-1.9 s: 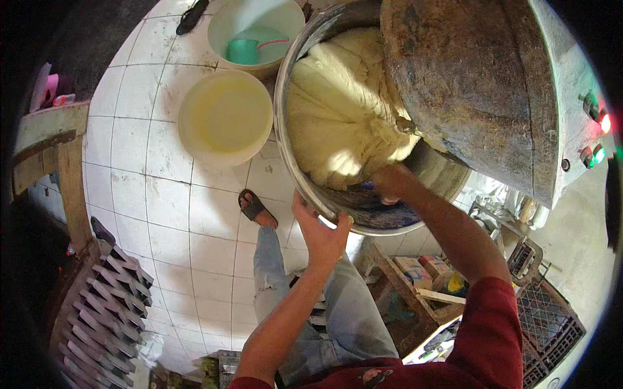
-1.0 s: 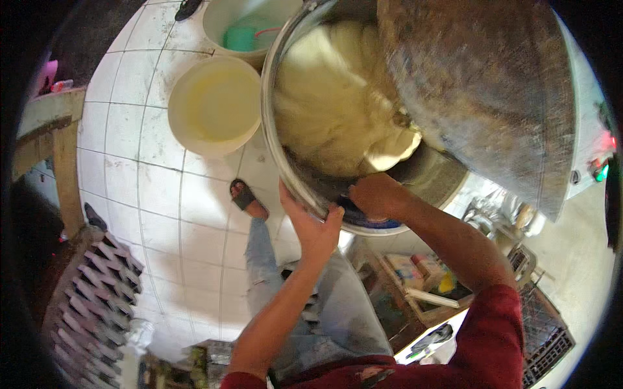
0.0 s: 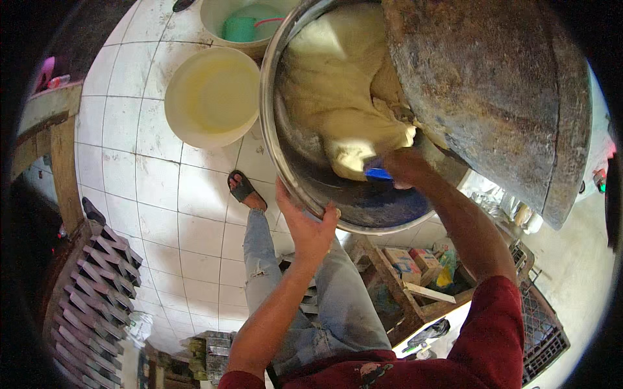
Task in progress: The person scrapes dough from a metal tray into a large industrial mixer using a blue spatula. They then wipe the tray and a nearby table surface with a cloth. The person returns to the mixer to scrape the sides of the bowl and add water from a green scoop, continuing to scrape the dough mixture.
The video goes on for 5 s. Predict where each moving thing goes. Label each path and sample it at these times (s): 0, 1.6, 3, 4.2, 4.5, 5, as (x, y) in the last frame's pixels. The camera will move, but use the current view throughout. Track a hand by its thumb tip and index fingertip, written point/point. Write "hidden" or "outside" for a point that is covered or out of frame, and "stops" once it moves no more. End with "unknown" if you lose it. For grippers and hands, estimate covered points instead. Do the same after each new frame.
blue plastic dough scraper: (380, 173) (405, 165) (391, 132) (405, 151) (363, 165) (346, 163)
left hand: (331, 206)/(281, 177) (251, 221)/(226, 201) (250, 240)/(235, 224) (236, 250)/(224, 234) (241, 249)/(231, 232) (246, 245)/(236, 228)
right hand: (392, 183)/(392, 179) (402, 187)/(408, 160) (395, 153)/(397, 135) (413, 172)/(411, 147) (369, 181)/(366, 159) (363, 181)/(363, 164)

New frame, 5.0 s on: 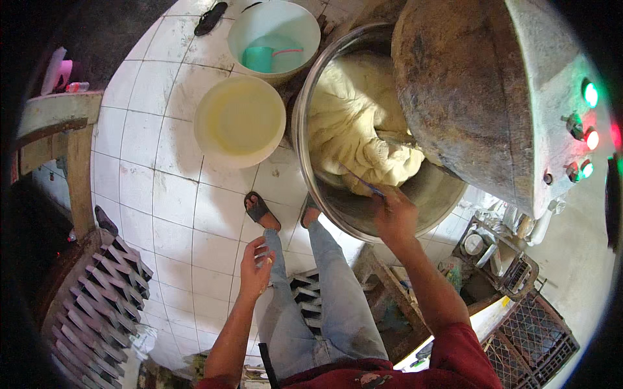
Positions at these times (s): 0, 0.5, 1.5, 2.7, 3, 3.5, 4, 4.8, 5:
blue plastic dough scraper: (364, 183) (362, 205) (589, 109) hidden hidden hidden hidden hidden hidden
green plastic water scoop: (258, 58) (258, 58) (258, 58) (282, 72) (283, 79) (281, 65) (289, 54) (290, 56) (281, 53)
left hand: (272, 254)/(262, 239) (284, 248)/(275, 232) (323, 293)/(310, 264) (109, 276)/(112, 272) (106, 275)/(108, 263) (95, 261)/(100, 256) (88, 221)/(95, 221) (86, 197)/(90, 199) (86, 196)/(89, 199)
right hand: (378, 197)/(378, 184) (386, 216)/(388, 203) unknown

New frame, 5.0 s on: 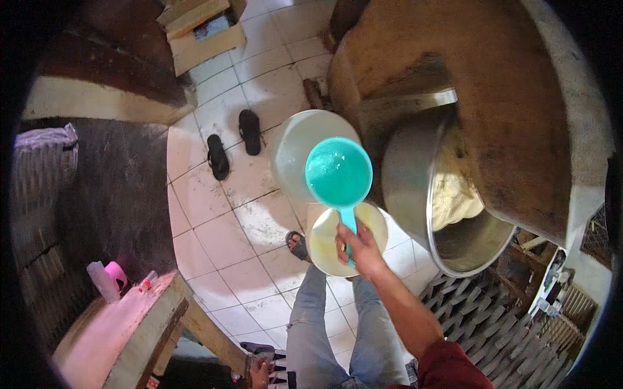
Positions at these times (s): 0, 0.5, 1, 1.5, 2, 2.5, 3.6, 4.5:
green plastic water scoop: (339, 174) (499, 295) (515, 258) (527, 254) (522, 253) (518, 250) (514, 249) (524, 246)
left hand: (263, 361)/(265, 359) (289, 359)/(288, 357) (297, 363)/(294, 361) (300, 360)/(297, 358) (298, 362)/(295, 359) (297, 361)/(294, 359) stops
right hand: (341, 226)/(342, 231) (470, 345)/(461, 340) (487, 289)/(480, 292) (495, 282)/(491, 284) (491, 280)/(487, 284) (487, 279)/(482, 283) (486, 278)/(481, 284) (494, 272)/(488, 278)

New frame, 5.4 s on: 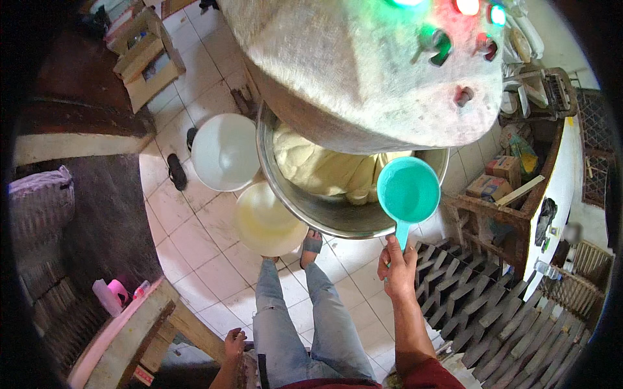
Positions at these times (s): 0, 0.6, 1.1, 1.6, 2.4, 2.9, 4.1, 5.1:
green plastic water scoop: (409, 192) (412, 182) (432, 179) (438, 194) (480, 255) (490, 225) (499, 226) (476, 263)
left hand: (241, 333)/(240, 329) (239, 330)/(237, 327) (245, 336)/(243, 333) (236, 330)/(235, 327) (167, 278)/(168, 270) (207, 325)/(208, 323) (200, 300)/(200, 293) (180, 286)/(181, 282)
right hand: (393, 235)/(390, 244) (394, 230)/(392, 233) (410, 220)/(407, 229) (416, 237)/(411, 243) (450, 293)/(432, 290) (467, 264)/(451, 264) (468, 264)/(455, 270) (434, 299)/(423, 302)

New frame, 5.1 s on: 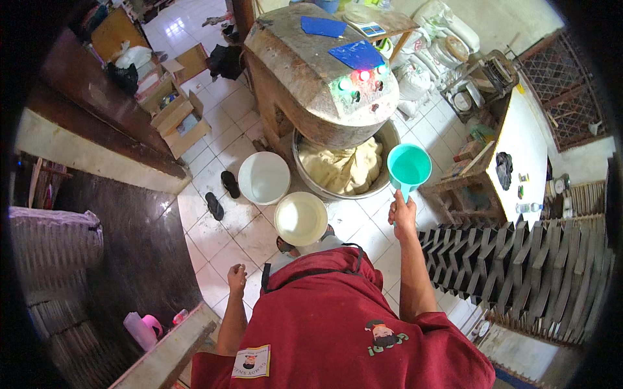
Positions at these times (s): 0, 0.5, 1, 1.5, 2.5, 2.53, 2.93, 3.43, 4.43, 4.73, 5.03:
green plastic water scoop: (409, 166) (403, 153) (409, 145) (402, 140) (397, 145) (398, 145) (389, 149) (395, 147) stops
left hand: (243, 263)/(241, 265) (262, 282)/(259, 282) (279, 284)/(277, 285) (286, 283)/(284, 284) (284, 284)/(282, 284) (285, 283)/(283, 284) (286, 280)/(284, 281) (286, 280)/(284, 282) (283, 278)/(281, 281) stops
right hand: (398, 190)/(396, 198) (398, 177)/(399, 185) (407, 174)/(410, 179) (405, 169)/(408, 173) (400, 173)/(403, 174) (400, 173)/(403, 175) (393, 177)/(395, 182) stops

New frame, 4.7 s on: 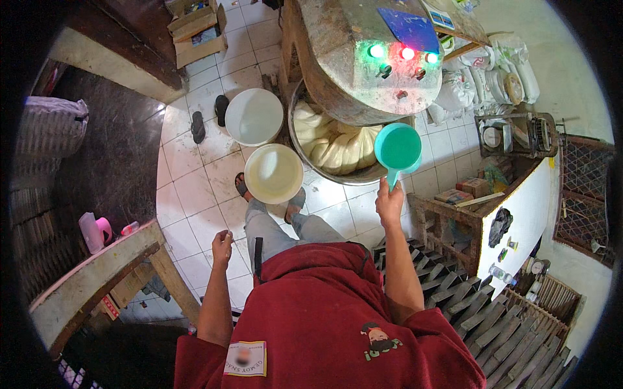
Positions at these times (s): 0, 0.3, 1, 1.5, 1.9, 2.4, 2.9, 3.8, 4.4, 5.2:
green plastic water scoop: (398, 148) (403, 148) (407, 150) (401, 150) (403, 152) (402, 153) (268, 132) (257, 124) stops
left hand: (230, 232)/(227, 231) (229, 231)/(226, 229) (228, 230)/(227, 230) (227, 229)/(226, 230) (227, 232)/(225, 233) (212, 232)/(210, 230) (180, 218)/(181, 217) (184, 215)/(185, 215) (255, 218)/(251, 212) (271, 215)/(265, 215)
right hand: (383, 179)/(384, 186) (388, 179)/(389, 184) (391, 180)/(393, 185) (389, 181)/(392, 185) (387, 180)/(389, 187) (384, 179)/(384, 187) (261, 166)/(266, 171) (257, 169)/(262, 166) (381, 270)/(382, 270) (410, 58)/(418, 25)

